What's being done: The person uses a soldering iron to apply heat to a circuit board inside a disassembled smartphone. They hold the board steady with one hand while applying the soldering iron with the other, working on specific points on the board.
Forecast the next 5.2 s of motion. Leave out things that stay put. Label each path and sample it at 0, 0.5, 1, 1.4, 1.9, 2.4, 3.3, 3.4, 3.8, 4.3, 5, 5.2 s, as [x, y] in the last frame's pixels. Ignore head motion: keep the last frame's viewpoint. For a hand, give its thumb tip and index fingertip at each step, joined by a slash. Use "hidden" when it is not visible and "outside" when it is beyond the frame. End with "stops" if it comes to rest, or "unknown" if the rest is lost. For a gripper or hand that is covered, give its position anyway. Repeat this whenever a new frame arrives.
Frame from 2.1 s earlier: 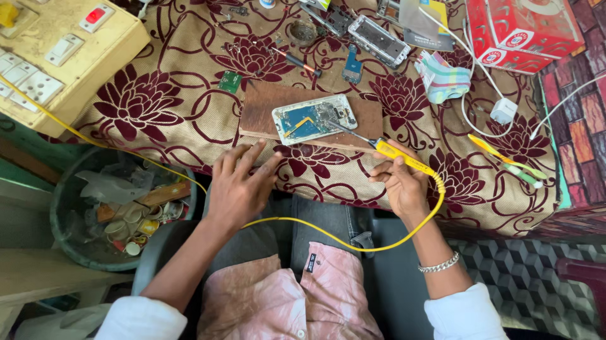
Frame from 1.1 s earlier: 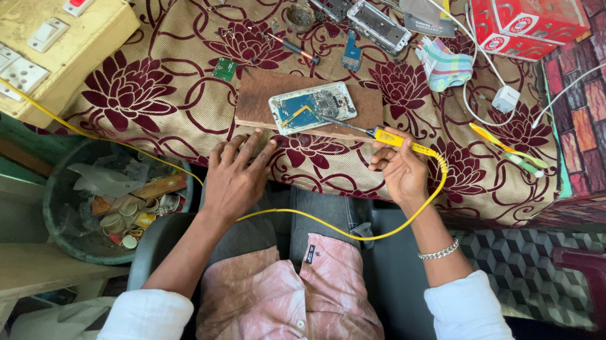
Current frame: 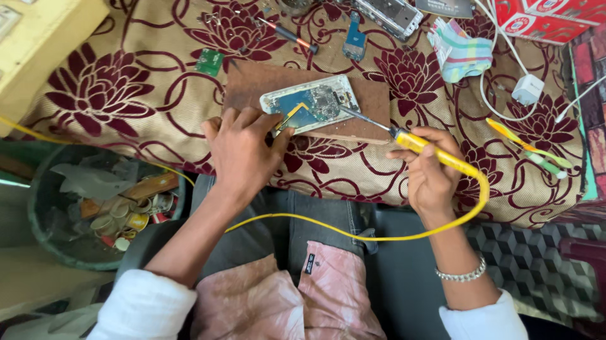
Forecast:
yellow soldering iron: [409, 140] [417, 117] [414, 106] [410, 111] [409, 115] [405, 116] [403, 116] [401, 118] [402, 122] [399, 123] [396, 118] [396, 116]
opened white smartphone with blue circuit board: [310, 105] [317, 104] [316, 95] [317, 90] [312, 97] stops
yellow L-shaped flex cable: [294, 110] [301, 109] [302, 99] stops
left hand: [289, 131]/[278, 119] [283, 127]/[280, 122] [297, 131]/[280, 110] [296, 139]/[286, 113] [299, 142]/[285, 115] [298, 141]/[285, 116] [295, 142]/[288, 121] stops
right hand: [433, 147]/[417, 132] [441, 116]/[418, 109] [443, 102]/[420, 96] [435, 109]/[411, 108] [438, 112]/[410, 110] [422, 115]/[407, 110] [414, 111]/[405, 111] [413, 113]/[405, 112] [407, 115]/[404, 115] [404, 117]/[403, 117] [390, 114]/[398, 111] [388, 110]/[396, 107]

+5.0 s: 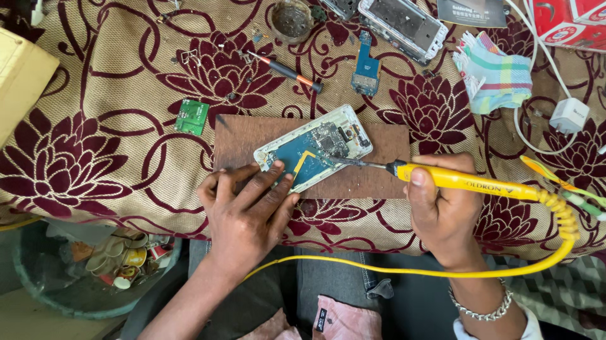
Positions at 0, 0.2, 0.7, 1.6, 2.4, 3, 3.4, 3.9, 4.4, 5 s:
yellow soldering iron: [422, 175] [423, 172] [424, 175] [437, 174] [435, 173] [432, 181] [432, 180] [440, 162] [356, 35] [333, 25]
right hand: [415, 171]/[423, 162] [413, 166]/[422, 156] [412, 171]/[418, 162] [453, 173]/[440, 165] [459, 172]/[442, 166] [443, 181]/[441, 170] [445, 180]/[441, 170] [459, 152]/[444, 157] [356, 32]/[356, 15] [328, 18]/[325, 11]

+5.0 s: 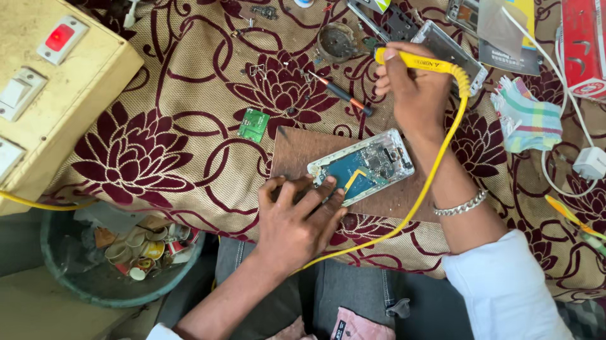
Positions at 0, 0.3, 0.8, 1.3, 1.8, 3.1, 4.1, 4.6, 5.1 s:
yellow soldering iron: [396, 58] [405, 46] [388, 58] [401, 56] [378, 55] [488, 206] [483, 212] [477, 214] [472, 211]
right hand: [393, 51]/[390, 45] [400, 42]/[394, 38] [384, 51]/[381, 42] [400, 49]/[396, 45] [368, 53]/[369, 40] [518, 197]/[503, 203] [500, 205]/[498, 209] [486, 203]/[495, 210] [489, 207]/[476, 204]

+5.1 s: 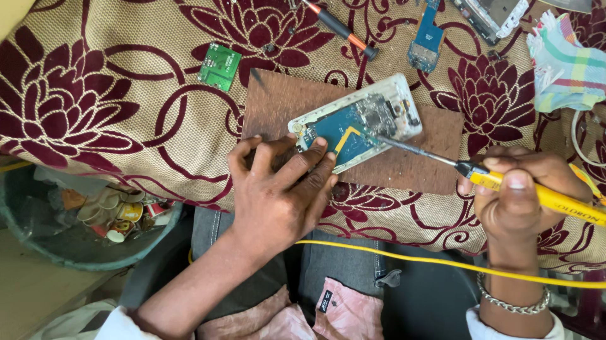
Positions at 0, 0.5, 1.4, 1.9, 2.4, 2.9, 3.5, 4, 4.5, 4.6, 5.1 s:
yellow soldering iron: [490, 179] [488, 175] [486, 167] [485, 176] [486, 153] [494, 161] [466, 184] [499, 182] [492, 182] [490, 182] [471, 206]
opened white smartphone with blue circuit board: [355, 124] [354, 117] [351, 116] [349, 116] [351, 118] [352, 116] [353, 112] [357, 116] stops
right hand: [514, 176]/[494, 171] [509, 173]/[496, 163] [505, 165]/[492, 156] [486, 190]/[480, 175] [515, 147]/[499, 157] [523, 152]/[513, 163] [484, 178]/[478, 169] [527, 184]/[506, 173] [515, 183]/[499, 175] [514, 178]/[500, 176] [481, 199]/[489, 200]

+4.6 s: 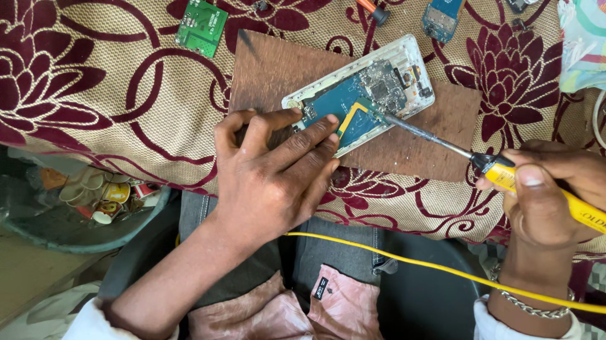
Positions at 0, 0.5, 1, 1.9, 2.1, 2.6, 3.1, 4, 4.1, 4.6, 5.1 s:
yellow soldering iron: [500, 172] [479, 198] [447, 214] [478, 235] [500, 216] [532, 156] [520, 105] [511, 119] [513, 118] [508, 118] [512, 114]
opened white smartphone with blue circuit board: [359, 95] [357, 97] [359, 101] [373, 130] [381, 134] [380, 136] [371, 143] [369, 132] [369, 132] [365, 131] [363, 129]
yellow L-shaped flex cable: [351, 113] [351, 113] [351, 113] [348, 137] [356, 143] [355, 149] [350, 159] [357, 148] [356, 148] [352, 147] [347, 141]
left hand: [334, 162]/[331, 139] [333, 164]/[330, 139] [329, 162]/[326, 141] [306, 173]/[323, 152] [306, 171]/[328, 153] [314, 174]/[323, 157] [310, 180]/[320, 156] [319, 177]/[321, 156] [318, 177]/[318, 156] [316, 175]/[316, 156] [315, 171]/[314, 153]
right hand: [528, 167]/[511, 165] [491, 189]/[499, 191] [441, 218]/[449, 205] [465, 233]/[478, 214] [487, 222]/[501, 188] [580, 175]/[531, 141] [571, 98]/[515, 92] [567, 112]/[502, 110] [568, 114]/[504, 111] [564, 113]/[502, 108] [572, 112]/[505, 108]

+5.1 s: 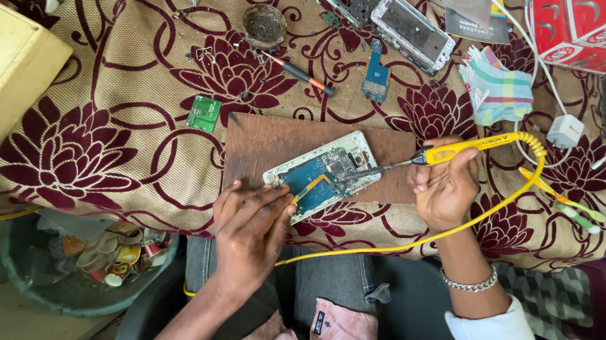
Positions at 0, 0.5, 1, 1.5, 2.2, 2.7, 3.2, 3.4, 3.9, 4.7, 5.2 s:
yellow soldering iron: [439, 154] [435, 156] [431, 159] [442, 153] [427, 164] [428, 163] [445, 142] [393, 49] [324, 34] [313, 29] outside
yellow L-shaped flex cable: [312, 185] [304, 182] [306, 183] [298, 185] [292, 176] [291, 174] [291, 175] [282, 179] [290, 178] stops
left hand: [290, 210]/[288, 196] [285, 212]/[283, 202] [287, 217]/[285, 202] [276, 208]/[272, 203] [274, 202]/[268, 203] [273, 199]/[263, 201] [273, 203]/[261, 202] [269, 207]/[258, 225] [285, 221]/[278, 218] stops
right hand: [479, 150]/[433, 149] [474, 154]/[430, 150] [468, 157]/[428, 153] [484, 151]/[438, 153] [445, 163]/[427, 158] [446, 161]/[431, 157] [452, 138]/[445, 127] [394, 51]/[396, 33] [310, 33]/[310, 19] [296, 31]/[296, 15] outside

